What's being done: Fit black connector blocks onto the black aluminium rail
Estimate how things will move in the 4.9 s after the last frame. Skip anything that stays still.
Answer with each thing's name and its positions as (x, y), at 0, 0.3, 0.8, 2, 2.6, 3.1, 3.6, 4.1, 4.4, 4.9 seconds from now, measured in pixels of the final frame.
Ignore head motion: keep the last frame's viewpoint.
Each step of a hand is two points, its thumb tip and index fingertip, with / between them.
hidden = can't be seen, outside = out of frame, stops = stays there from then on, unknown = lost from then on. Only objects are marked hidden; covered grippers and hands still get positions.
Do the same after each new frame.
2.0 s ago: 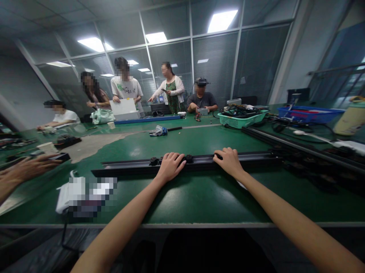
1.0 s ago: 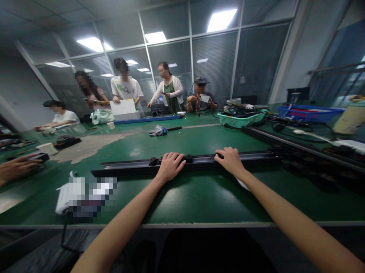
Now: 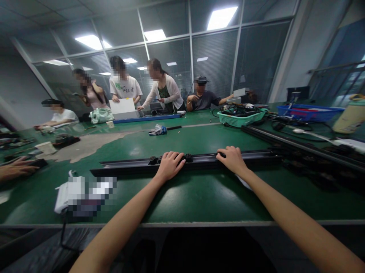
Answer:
black connector block: (222, 155) (223, 155) (224, 155) (225, 155) (226, 155) (229, 154) stops
right hand: (218, 154)/(217, 154) (219, 154)/(218, 154) (220, 154)/(219, 154) (221, 153)/(221, 154) (222, 153)/(222, 154) (225, 152)/(225, 154) (225, 153)/(228, 152) stops

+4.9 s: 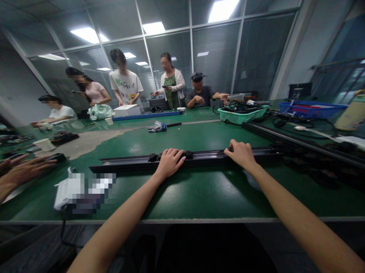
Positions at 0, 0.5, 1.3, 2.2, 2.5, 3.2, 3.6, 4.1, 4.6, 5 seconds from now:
black connector block: (232, 149) (232, 148) (234, 149) (236, 149) (238, 149) (240, 149) (240, 149) (241, 149) (242, 148) (244, 148)
right hand: (227, 149)/(231, 149) (228, 149)/(231, 150) (228, 150)/(231, 149) (230, 150)/(233, 150) (232, 149)/(235, 149) (234, 149)/(238, 149) (235, 149)/(239, 149) (236, 149)/(240, 149) (237, 149)/(241, 149) (239, 149)/(243, 149)

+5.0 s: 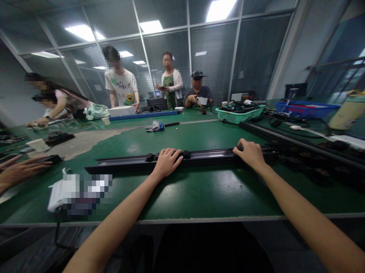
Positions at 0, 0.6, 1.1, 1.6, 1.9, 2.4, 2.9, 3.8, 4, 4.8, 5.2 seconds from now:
black connector block: (241, 147) (243, 147) (246, 147) (248, 147) (248, 147) (249, 148) (250, 147) (258, 146) (259, 146) (263, 146) (266, 145)
right hand: (236, 148)/(240, 148) (237, 148)/(242, 148) (240, 148)/(245, 147) (241, 148)/(247, 147) (241, 148)/(245, 147) (242, 149)/(246, 148) (242, 148)/(246, 148) (251, 147)/(255, 147) (251, 147)/(256, 147) (255, 147)/(261, 146) (257, 147)/(266, 147)

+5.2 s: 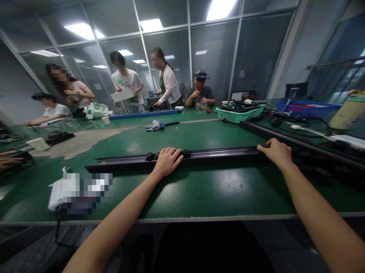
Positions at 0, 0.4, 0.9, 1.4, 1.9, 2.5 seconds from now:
black connector block: (266, 145) (268, 145) (272, 145) (275, 144) stops
right hand: (257, 146)/(267, 147) (259, 146)/(268, 147) (263, 145)/(271, 147) (266, 145)/(274, 146) (269, 145)/(276, 146) (270, 144)/(277, 146)

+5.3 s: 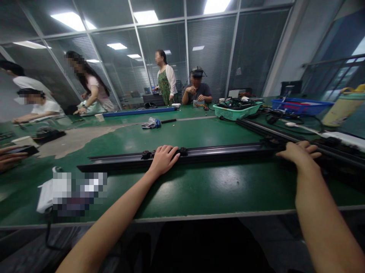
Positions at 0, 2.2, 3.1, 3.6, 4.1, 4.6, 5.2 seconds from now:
black connector block: (184, 152) (184, 152) (184, 152) (184, 152) (186, 152) (205, 150) (212, 149)
black connector block: (177, 150) (177, 150) (177, 150) (177, 150) (176, 152) (195, 150) (202, 150)
black connector block: hidden hidden (163, 153) (164, 153) (166, 153) (186, 151) (192, 150)
left hand: (179, 155)/(180, 149) (179, 156)/(179, 148) (166, 149)/(161, 145) (167, 149)/(160, 151) (170, 151)/(162, 152) (182, 157)/(179, 149) (185, 161)/(186, 148)
right hand: (274, 151)/(280, 143) (236, 133)/(237, 133) (229, 141)/(228, 143) (225, 143)/(225, 145) (225, 143)/(225, 145) (212, 148)/(210, 148) (208, 151)/(208, 148)

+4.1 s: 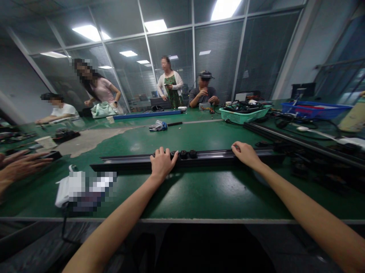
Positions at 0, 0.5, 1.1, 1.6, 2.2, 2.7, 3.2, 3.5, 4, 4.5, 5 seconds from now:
black connector block: (193, 155) (212, 153) (218, 153) (218, 153) (221, 152) (221, 152) (223, 151) (223, 152) (225, 151) stops
black connector block: (184, 155) (202, 153) (208, 153) stops
black connector block: (173, 155) (192, 154) (199, 154) stops
left hand: (177, 153)/(169, 154) (189, 159)/(186, 152) (192, 164)/(192, 151) stops
right hand: (232, 147)/(232, 149) (218, 152)/(217, 152) (215, 154)/(215, 151) (215, 154)/(215, 151) (217, 153)/(217, 151) (216, 152)/(218, 152) (218, 152)/(220, 152) (218, 152)/(220, 152) (220, 152)/(222, 152) (221, 152)/(223, 151) (223, 152)/(225, 151)

